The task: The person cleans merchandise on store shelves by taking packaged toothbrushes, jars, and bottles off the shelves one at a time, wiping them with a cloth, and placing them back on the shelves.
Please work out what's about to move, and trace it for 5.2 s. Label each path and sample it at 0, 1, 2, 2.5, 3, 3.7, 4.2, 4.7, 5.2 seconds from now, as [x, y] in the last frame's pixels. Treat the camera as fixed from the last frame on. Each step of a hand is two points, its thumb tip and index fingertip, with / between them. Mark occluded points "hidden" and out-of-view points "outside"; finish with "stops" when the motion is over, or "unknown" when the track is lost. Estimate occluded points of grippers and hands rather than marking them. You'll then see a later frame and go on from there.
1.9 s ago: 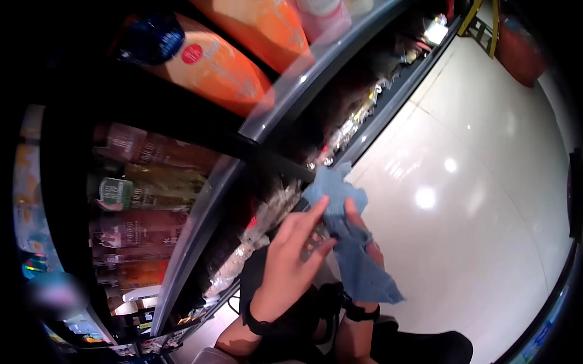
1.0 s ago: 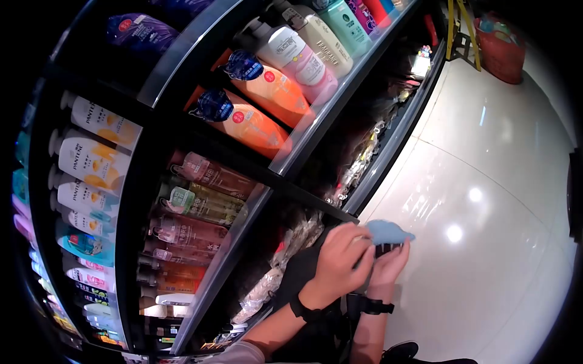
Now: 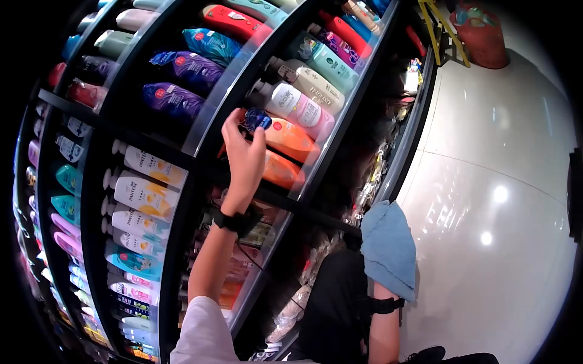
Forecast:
blue cleaning cloth: [389, 248] [371, 250] [357, 279] [411, 272] [443, 281] [429, 242] [430, 264] [454, 273] [457, 263]
orange pump bottle: [282, 136] [282, 134] [377, 240] [414, 207] [422, 244] [452, 211] [428, 270] [423, 288] [426, 281]
left hand: [261, 130]/[245, 114] [264, 103]/[265, 109] [355, 164]/[364, 182] [391, 212]/[403, 200] [388, 222]/[421, 229] [421, 247]/[441, 247] [407, 247]/[434, 255] [410, 248]/[436, 288] [418, 261]/[431, 272]
right hand: [376, 236]/[384, 225] [391, 232]/[370, 218] [418, 253]/[390, 240] [422, 213]/[424, 198] [473, 244]/[456, 229] [398, 271]/[408, 244] [436, 252]/[438, 243] [469, 236]/[448, 238] [466, 240]/[473, 249]

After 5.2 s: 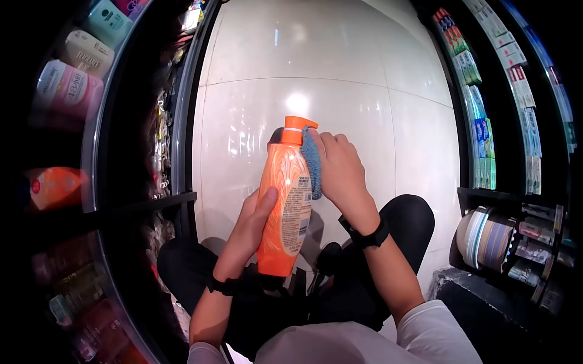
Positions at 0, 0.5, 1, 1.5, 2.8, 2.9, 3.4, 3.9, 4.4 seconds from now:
blue cleaning cloth: [312, 164] [293, 162] [314, 161] [323, 149] [296, 191] [291, 202] [279, 222] [253, 209] [240, 225]
orange pump bottle: [285, 200] [276, 200] [292, 194] [300, 188] [276, 155] [269, 153] [241, 210] [58, 178] [34, 136]
left hand: [272, 185]/[289, 188] [242, 176]/[287, 185] [260, 182]/[300, 189] [273, 190]/[294, 193] [267, 203]/[238, 167] [262, 202]/[230, 165] [190, 200]/[192, 186] unknown
right hand: [312, 137]/[319, 144] [301, 141]/[274, 154] [313, 137]/[289, 143] [333, 126]/[307, 128] [287, 176]/[270, 169] [281, 178]/[267, 169] [259, 187]/[247, 193] [262, 179]/[240, 192] [251, 191]/[230, 205]

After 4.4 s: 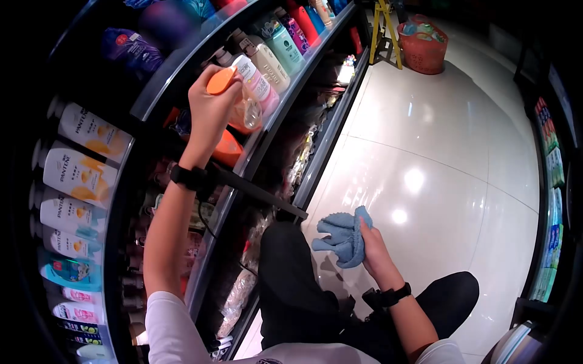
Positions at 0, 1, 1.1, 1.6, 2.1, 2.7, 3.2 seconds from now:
blue cleaning cloth: [344, 237] [337, 239] [339, 238] [322, 238] [354, 207] [418, 203] [457, 214]
orange pump bottle: [239, 103] [232, 110] [236, 115] [240, 117] stops
left hand: [240, 80]/[237, 77] [218, 81]/[217, 67] [220, 82]/[223, 68] [231, 95]/[225, 82] [347, 223]/[340, 190] [417, 225]/[423, 216] [447, 219]/[447, 216]
right hand: [363, 217]/[344, 222] [357, 218]/[337, 223] [359, 217]/[337, 224] [347, 216]/[325, 220] [378, 205]/[357, 199] [433, 212]/[420, 203] [459, 218]/[454, 205]

